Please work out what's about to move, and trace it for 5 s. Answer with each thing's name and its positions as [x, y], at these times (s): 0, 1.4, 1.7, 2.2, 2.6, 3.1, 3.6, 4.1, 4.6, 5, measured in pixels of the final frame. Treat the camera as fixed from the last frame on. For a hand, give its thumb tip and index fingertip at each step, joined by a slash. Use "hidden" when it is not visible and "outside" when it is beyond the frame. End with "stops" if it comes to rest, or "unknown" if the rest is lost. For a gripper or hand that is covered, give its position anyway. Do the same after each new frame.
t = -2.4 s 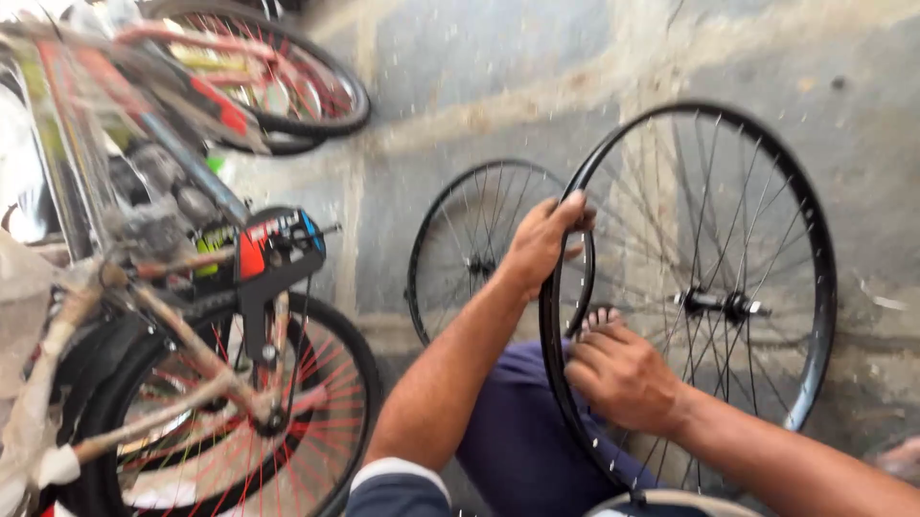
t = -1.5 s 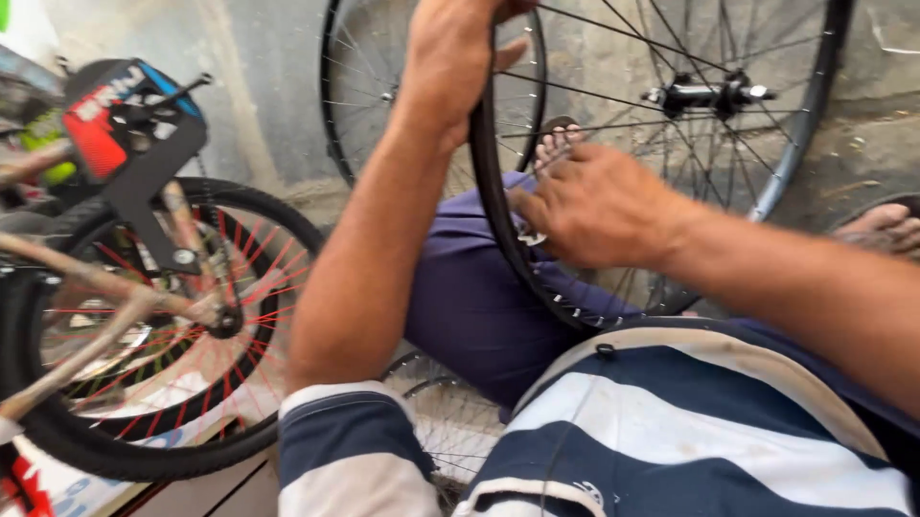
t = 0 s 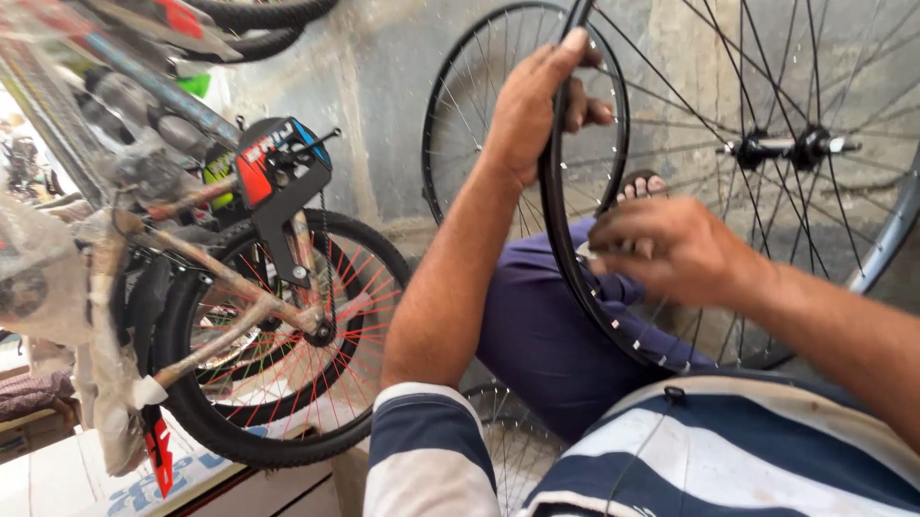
black spoked bicycle wheel without tire: [773, 148] [778, 161] [778, 164] [782, 168] [782, 168] [785, 165] [788, 165] [785, 169] [790, 167] [789, 162]
small round metal spoke wrench: [589, 253] [603, 260] [609, 269] [611, 268] [611, 272] [613, 272] [617, 276] [621, 271] stops
left hand: [569, 36]/[598, 58] [589, 48]/[610, 73] [608, 48]/[620, 72] [608, 57]/[622, 81] [606, 59]/[617, 81] [606, 60]/[618, 61] [613, 59]/[627, 35] [613, 56]/[628, 30] [623, 59]/[639, 39] [617, 50]/[630, 29]
right hand: [600, 265]/[595, 245] [610, 295]/[603, 263] [600, 277]/[591, 236] [628, 292]/[625, 265] [611, 285]/[597, 248] [636, 297]/[632, 275] [618, 279]/[610, 255] [616, 312]/[596, 273] [637, 284]/[618, 262] [621, 276]/[612, 246]

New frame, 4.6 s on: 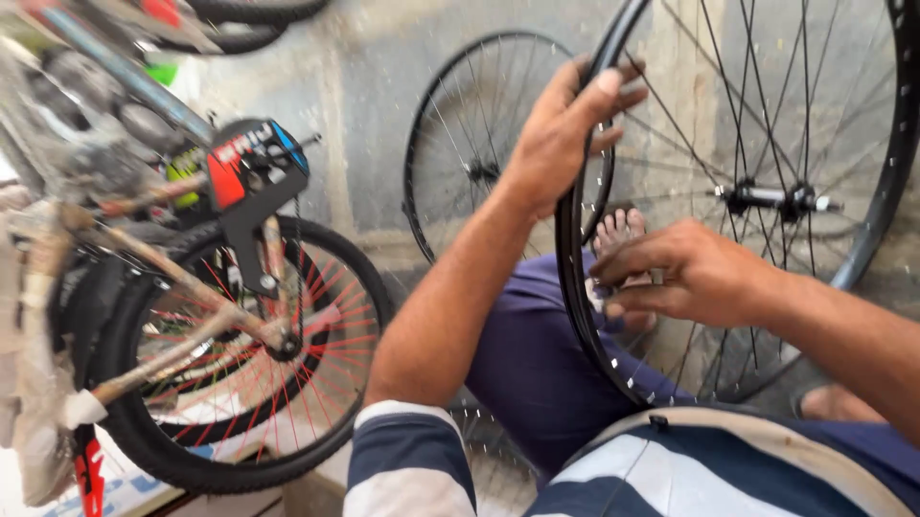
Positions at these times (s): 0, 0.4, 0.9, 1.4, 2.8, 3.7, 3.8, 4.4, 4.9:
left hand: [610, 82]/[624, 66] [605, 73]/[616, 56] [602, 77]/[614, 56] [575, 55]/[608, 50] [575, 78]/[613, 98] [585, 81]/[621, 99] [586, 80]/[619, 100] [589, 80]/[622, 102] [594, 76]/[621, 96]
right hand: [613, 305]/[594, 282] [598, 296]/[590, 266] [593, 318]/[579, 274] [610, 317]/[596, 297] [593, 318]/[590, 292] [611, 310]/[605, 285] [605, 291]/[587, 259] [613, 320]/[612, 293] [605, 299]/[588, 264]

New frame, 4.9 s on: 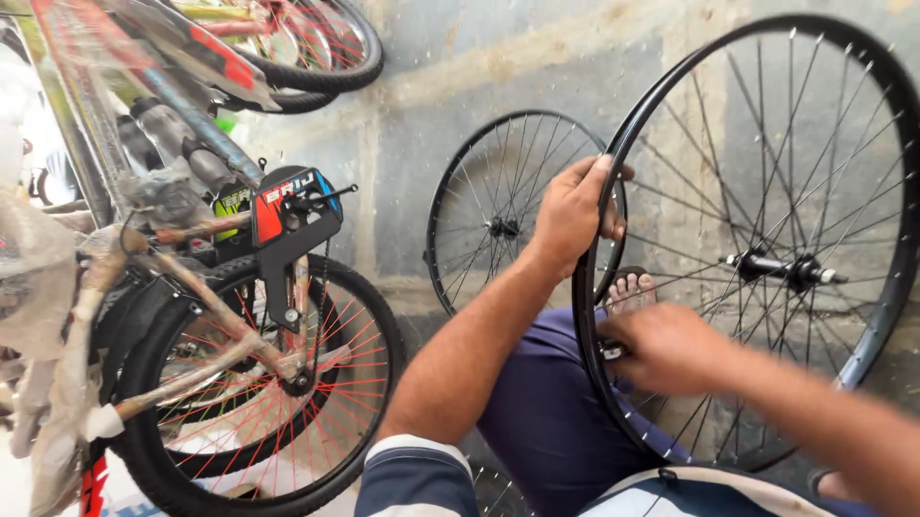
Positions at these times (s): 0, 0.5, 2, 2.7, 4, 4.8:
small round metal spoke wrench: [612, 349] [614, 351] [624, 353] [618, 362] [597, 335] [597, 348]
right hand: [614, 361]/[597, 326] [625, 369]/[618, 342] [646, 383]/[636, 355] [639, 375]/[621, 349] [614, 353]/[608, 330] [596, 363]/[591, 329]

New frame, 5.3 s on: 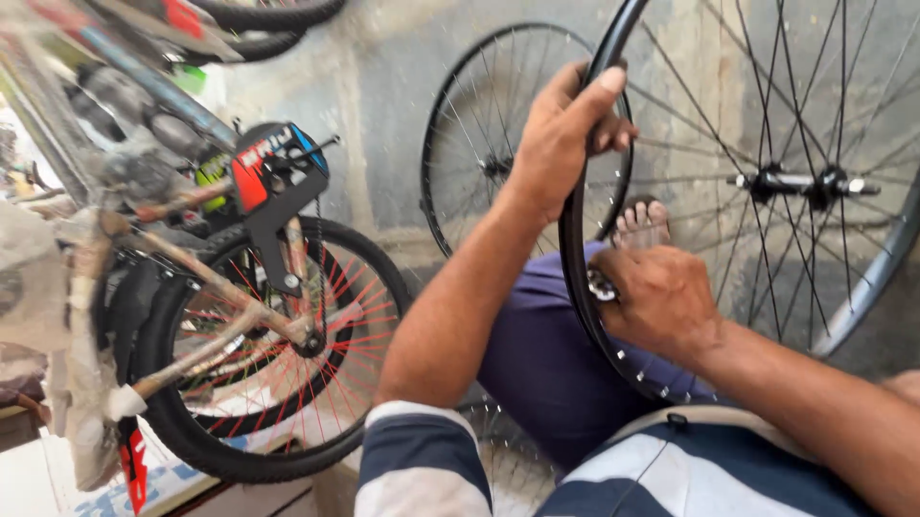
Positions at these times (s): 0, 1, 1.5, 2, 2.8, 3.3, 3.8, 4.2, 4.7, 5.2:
small round metal spoke wrench: [601, 284] [610, 286] [612, 288] [611, 281] [609, 277] [607, 285] [604, 293] [610, 295] [599, 280] [635, 271]
left hand: [612, 78]/[622, 76] [614, 77]/[628, 74] [620, 74]/[634, 70] [619, 73]/[633, 69] [615, 71]/[627, 75] [612, 74]/[627, 67] [610, 79]/[625, 82] [619, 81]/[630, 91] [610, 62]/[616, 39] [597, 79]/[607, 71]
right hand: [594, 282]/[592, 245] [610, 305]/[587, 266] [615, 318]/[600, 274] [633, 314]/[622, 281] [614, 281]/[601, 239] [619, 307]/[623, 287] [597, 283]/[594, 259] [621, 285]/[605, 256] [606, 302]/[605, 266] [651, 304]/[641, 281]

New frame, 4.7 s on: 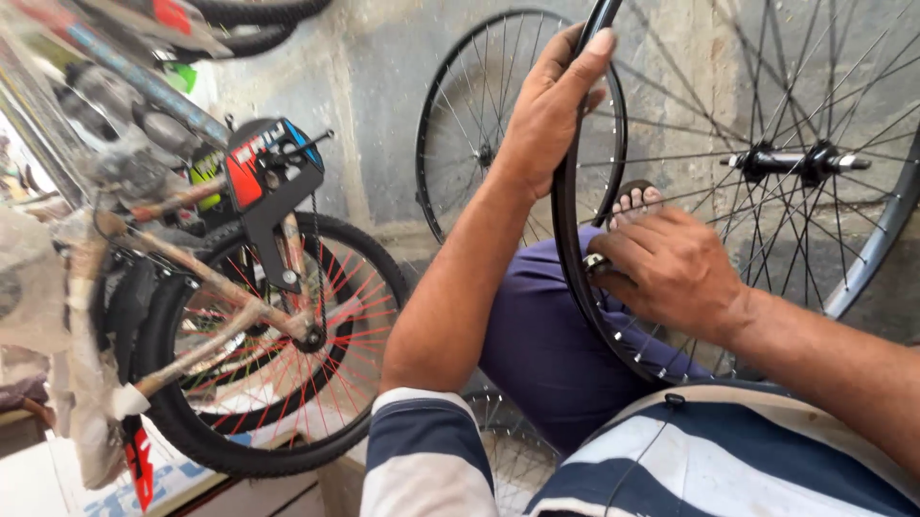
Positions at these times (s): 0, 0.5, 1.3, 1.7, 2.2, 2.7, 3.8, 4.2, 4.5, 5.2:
small round metal spoke wrench: [594, 263] [629, 251] [586, 250] [587, 252] [588, 253] [593, 243] [599, 225] [596, 228] [599, 239] [609, 229]
left hand: [598, 41]/[604, 18] [586, 59]/[596, 50] [581, 67]/[593, 68] [583, 67]/[596, 66] [594, 64]/[602, 65] [595, 60]/[607, 60] [617, 76]/outside [617, 68]/outside [629, 69]/outside [629, 62]/outside
right hand: [601, 284]/[599, 248] [645, 284]/[635, 262] [587, 264]/[591, 235] [589, 247]/[587, 237] [583, 262]/[577, 228] [598, 262]/[595, 233] [615, 233]/[596, 209] [602, 245]/[599, 218] [607, 234]/[603, 214] [625, 246]/[600, 213]

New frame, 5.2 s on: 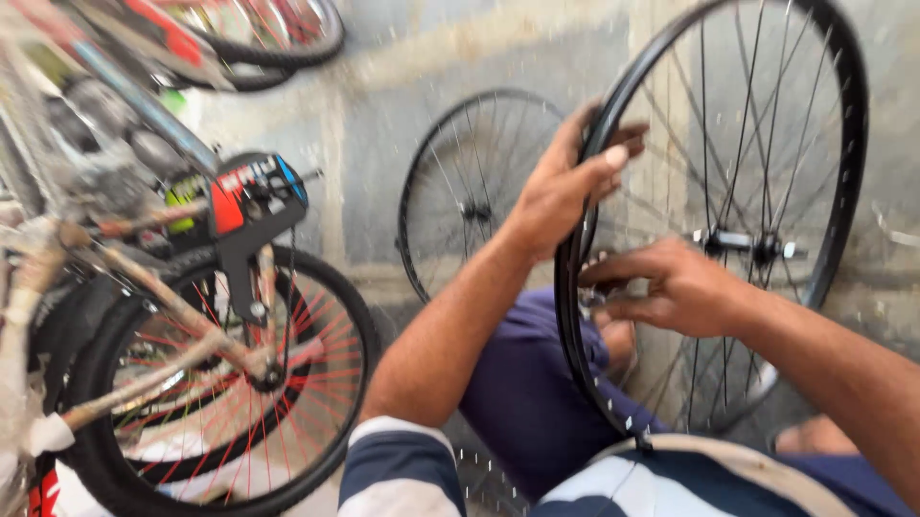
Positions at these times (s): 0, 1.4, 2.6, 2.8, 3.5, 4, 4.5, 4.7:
small round metal spoke wrench: [591, 297] [584, 318] [578, 328] [584, 325] [586, 319] stops
left hand: [617, 158]/[608, 104] [609, 133]/[606, 84] [593, 156]/[598, 142] [598, 152]/[598, 142] [599, 150]/[600, 145] [600, 148]/[601, 142] [612, 158]/[605, 124] [613, 156]/[599, 122]
right hand: [605, 313]/[582, 282] [600, 325]/[588, 308] [580, 334]/[563, 293] [584, 345]/[572, 310] [582, 341]/[572, 306] [590, 342]/[578, 308] [579, 325]/[576, 302] [595, 345]/[584, 323]

